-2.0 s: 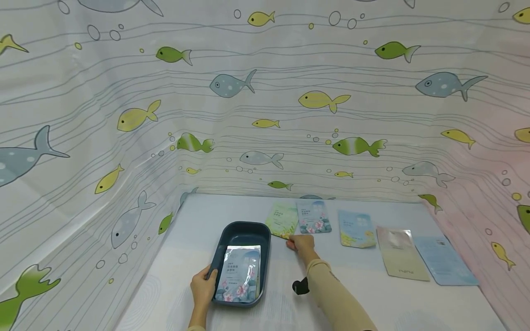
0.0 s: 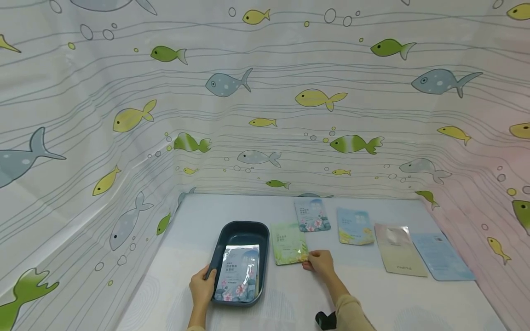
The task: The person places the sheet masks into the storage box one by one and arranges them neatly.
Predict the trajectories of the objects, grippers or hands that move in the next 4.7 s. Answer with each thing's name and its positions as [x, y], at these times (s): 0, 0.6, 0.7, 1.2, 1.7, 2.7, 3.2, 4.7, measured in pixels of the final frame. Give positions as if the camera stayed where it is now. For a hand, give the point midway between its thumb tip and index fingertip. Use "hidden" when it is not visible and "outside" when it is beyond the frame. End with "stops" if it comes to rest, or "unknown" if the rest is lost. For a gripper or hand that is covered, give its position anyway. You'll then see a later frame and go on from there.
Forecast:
green sheet mask packet: [290, 245] [292, 250] [292, 250] [292, 241] [282, 240] [254, 252] [247, 260] [240, 273]
right hand: [305, 257] [309, 264] [310, 264] [310, 257] [300, 255] [274, 265] [265, 269] [250, 282]

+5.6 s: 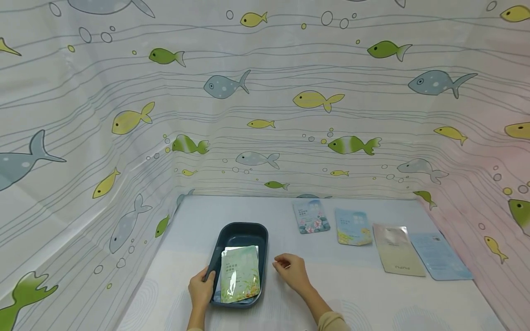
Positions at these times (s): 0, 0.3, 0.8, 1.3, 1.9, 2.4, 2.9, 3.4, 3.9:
blue sheet mask packet with pink flowers: [311, 216] [311, 216] [311, 216] [311, 216] [311, 216] [311, 220] [308, 223] [307, 229] [302, 227]
right hand: [270, 263] [295, 246] [311, 232] [319, 228] [320, 229] [321, 233] [317, 238] [318, 247] [314, 246]

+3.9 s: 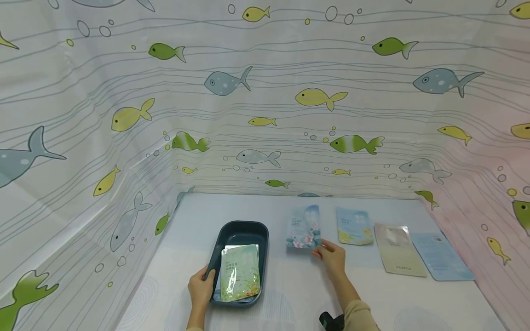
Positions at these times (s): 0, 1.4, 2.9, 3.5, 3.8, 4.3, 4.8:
blue sheet mask packet with pink flowers: [303, 227] [271, 236] [248, 258] [241, 268] [239, 270] stops
right hand: [315, 246] [285, 255] [261, 276] [253, 276] [252, 279] [252, 282] [275, 264]

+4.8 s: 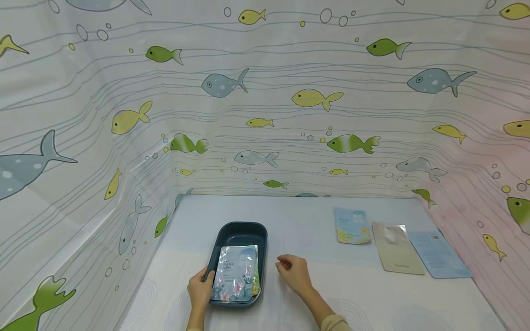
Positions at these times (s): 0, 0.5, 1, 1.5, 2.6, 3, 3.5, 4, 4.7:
right hand: [273, 264] [316, 241] [353, 233] [365, 238] [368, 244] [368, 246] [367, 248] [365, 247] [363, 247]

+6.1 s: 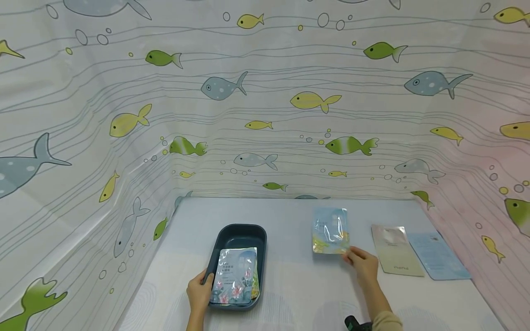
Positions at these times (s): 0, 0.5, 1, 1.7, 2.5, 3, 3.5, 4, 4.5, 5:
light blue and yellow sheet mask packet: [330, 231] [320, 232] [304, 235] [274, 246] [249, 261] [243, 269] [237, 274] stops
right hand: [345, 253] [335, 253] [319, 255] [291, 262] [265, 273] [255, 273] [246, 284] [250, 282] [294, 261] [334, 251]

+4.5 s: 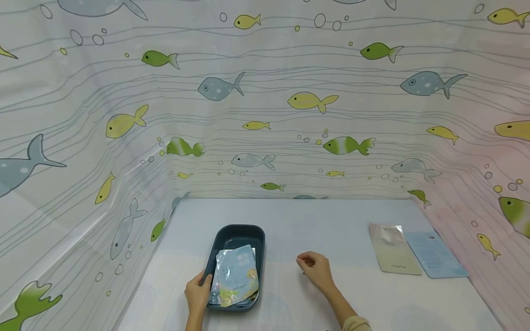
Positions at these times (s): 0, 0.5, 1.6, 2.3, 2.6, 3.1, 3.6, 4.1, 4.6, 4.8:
pink and beige sheet mask packet: [394, 248] [394, 248] [394, 248] [394, 248] [394, 248] [391, 246] [392, 246] [391, 249] [385, 246] [381, 243]
right hand: [292, 262] [332, 251] [393, 246] [402, 254] [401, 256] [399, 257] [404, 261] [403, 271] [392, 270] [392, 268]

